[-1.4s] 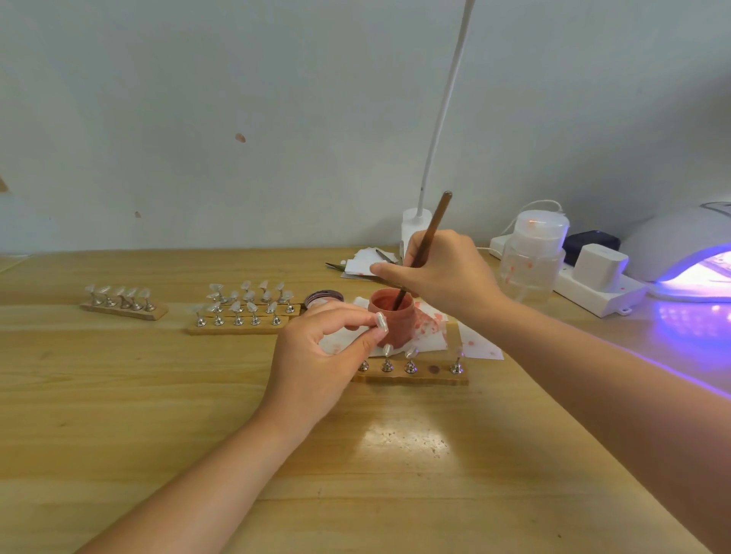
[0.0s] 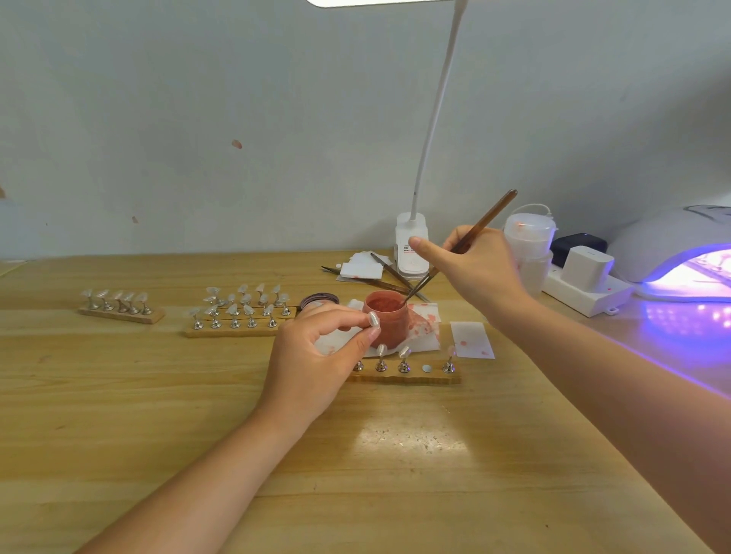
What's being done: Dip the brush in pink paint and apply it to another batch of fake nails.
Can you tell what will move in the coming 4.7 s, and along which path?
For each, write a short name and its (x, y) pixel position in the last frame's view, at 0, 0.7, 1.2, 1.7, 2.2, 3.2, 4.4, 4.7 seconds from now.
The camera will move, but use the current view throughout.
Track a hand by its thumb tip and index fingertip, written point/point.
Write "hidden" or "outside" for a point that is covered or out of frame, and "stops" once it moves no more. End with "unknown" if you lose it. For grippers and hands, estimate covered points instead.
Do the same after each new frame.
brown-handled nail brush: (457, 249) (501, 323) (496, 389) (499, 391) (500, 390) (506, 388) (481, 384) (489, 386)
right hand: (410, 234)/(443, 262) (431, 286)/(420, 297) (451, 321)/(409, 345) (456, 322)/(410, 348) (451, 321)/(409, 350) (454, 322)/(413, 357) (434, 326)/(403, 346) (437, 325)/(405, 349)

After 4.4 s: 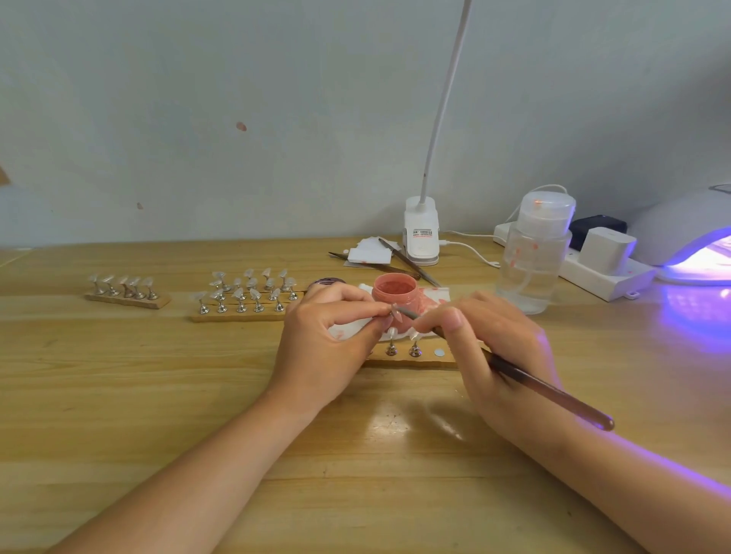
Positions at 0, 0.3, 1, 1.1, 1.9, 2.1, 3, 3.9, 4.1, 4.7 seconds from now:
brown-handled nail brush: (500, 364) (509, 367) (531, 359) (526, 364) (505, 369) (505, 369) (509, 360) (507, 354) (515, 357) (505, 359)
left hand: (392, 317)/(398, 293) (393, 316)/(400, 295) (393, 314)/(393, 310) (393, 316)/(395, 311) (390, 320)/(392, 306) (390, 320)/(391, 312) (396, 314)/(397, 312) stops
right hand: (450, 304)/(417, 327) (454, 302)/(419, 330) (484, 291)/(439, 321) (477, 295)/(431, 327) (451, 305)/(418, 336) (453, 304)/(417, 331) (458, 299)/(420, 331) (464, 294)/(418, 331) (468, 293)/(421, 328) (461, 300)/(418, 333)

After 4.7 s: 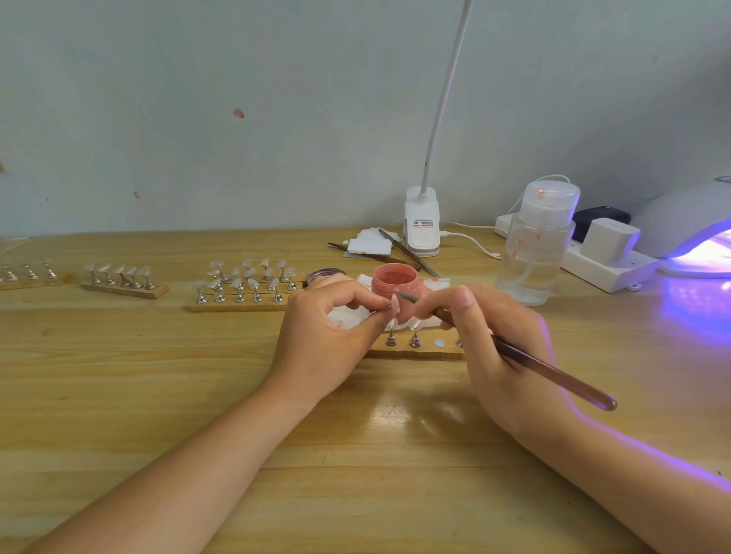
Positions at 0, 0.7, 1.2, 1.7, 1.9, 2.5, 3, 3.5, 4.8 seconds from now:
brown-handled nail brush: (506, 348) (532, 347) (528, 343) (526, 343) (524, 346) (525, 347) (515, 346) (508, 349) (528, 349)
left hand: (395, 308)/(394, 306) (395, 305)/(395, 309) (396, 306)/(397, 307) (400, 302)/(409, 285) (399, 303)/(406, 286) (395, 303)/(401, 285) (391, 308)/(402, 293) (393, 308)/(405, 290) (393, 305)/(397, 282)
right hand: (463, 288)/(419, 322) (480, 281)/(426, 325) (475, 281)/(424, 329) (484, 279)/(430, 310) (472, 286)/(421, 330) (473, 286)/(423, 330) (467, 285)/(422, 327) (467, 287)/(418, 320) (477, 281)/(424, 320)

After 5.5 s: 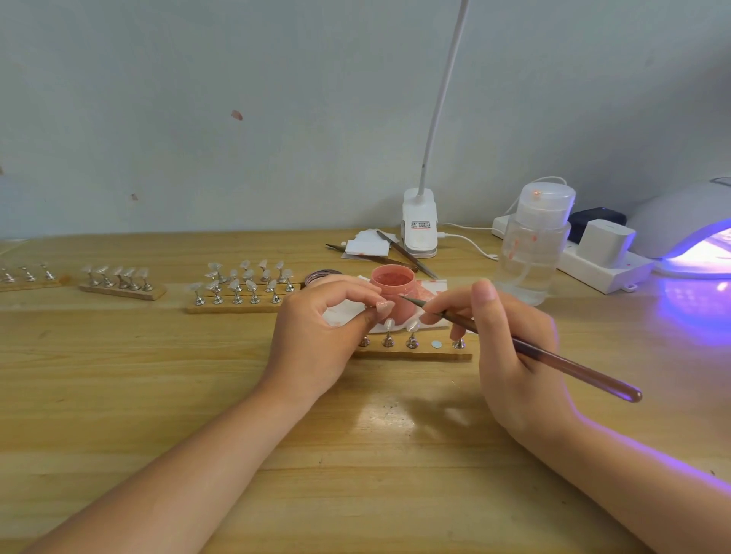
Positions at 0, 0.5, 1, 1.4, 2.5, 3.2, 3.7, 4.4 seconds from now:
brown-handled nail brush: (520, 347) (499, 350) (514, 353) (502, 345) (516, 356) (528, 344) (498, 338) (475, 330)
fake nail on metal stand: (384, 308) (387, 307) (388, 306) (389, 306) (390, 305) (388, 301) (394, 305) (415, 313)
left hand: (389, 308)/(391, 303) (385, 311)/(387, 303) (389, 312)/(388, 306) (389, 312)/(390, 305) (392, 310)/(391, 306) (395, 308)/(398, 300) (404, 314)/(408, 291) (435, 334)/(425, 300)
right hand: (479, 280)/(427, 311) (457, 289)/(410, 326) (467, 287)/(418, 326) (465, 284)/(416, 320) (465, 289)/(417, 331) (491, 277)/(436, 296) (419, 301)/(424, 310) (402, 325)/(423, 299)

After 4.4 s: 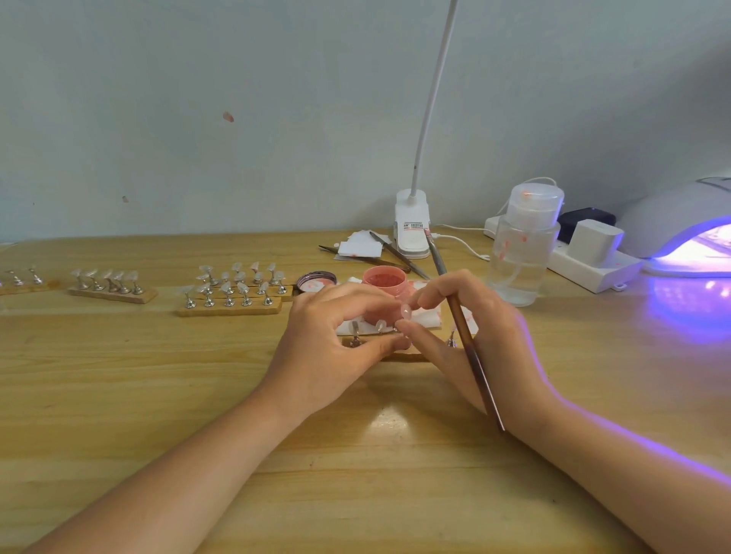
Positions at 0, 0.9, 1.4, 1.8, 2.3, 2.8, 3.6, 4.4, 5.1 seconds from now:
brown-handled nail brush: (465, 331) (466, 333) (443, 341) (454, 340) (528, 245) (430, 224) (450, 217) (466, 217) (518, 241)
fake nail on metal stand: (405, 314) (427, 339) stops
fake nail on metal stand: (404, 339) (404, 339) (403, 336) (397, 322) (377, 300) (375, 297) (374, 295) (377, 298) (381, 298)
left hand: (426, 335)/(415, 301) (405, 350)/(398, 315) (409, 349)/(397, 317) (404, 330)/(407, 321) (381, 308)/(393, 299) stops
right hand: (394, 327)/(414, 300) (401, 348)/(423, 317) (394, 346)/(406, 325) (391, 336)/(404, 312) (495, 205)/(432, 218) (383, 211)/(414, 239) (408, 189)/(438, 228) (432, 188)/(450, 225) (492, 192)/(463, 229)

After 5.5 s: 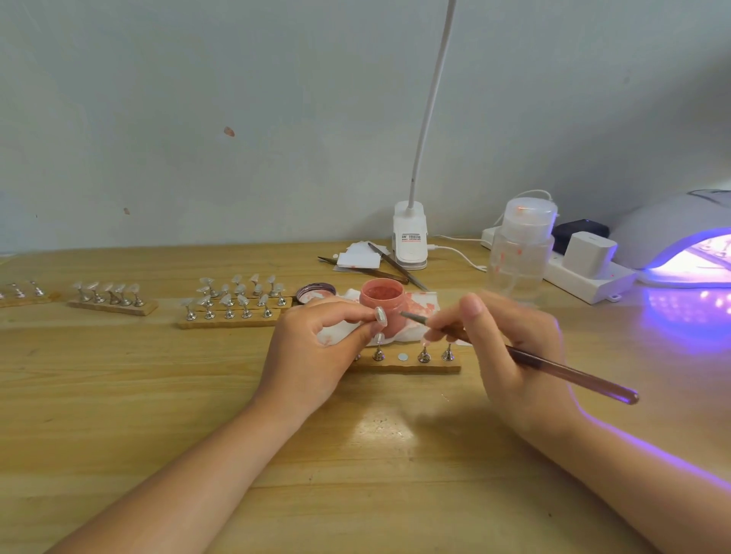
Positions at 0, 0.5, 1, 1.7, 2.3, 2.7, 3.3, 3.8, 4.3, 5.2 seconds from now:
brown-handled nail brush: (517, 355) (505, 369) (511, 371) (510, 373) (498, 369) (506, 369) (507, 364) (521, 360) (499, 368) (507, 370)
right hand: (464, 291)/(429, 323) (472, 301)/(415, 336) (477, 303)/(418, 338) (473, 303)/(418, 343) (464, 303)/(415, 338) (466, 302)/(418, 347) (470, 302)/(419, 337) (483, 299)/(432, 337) (458, 304)/(409, 341) (458, 305)/(412, 349)

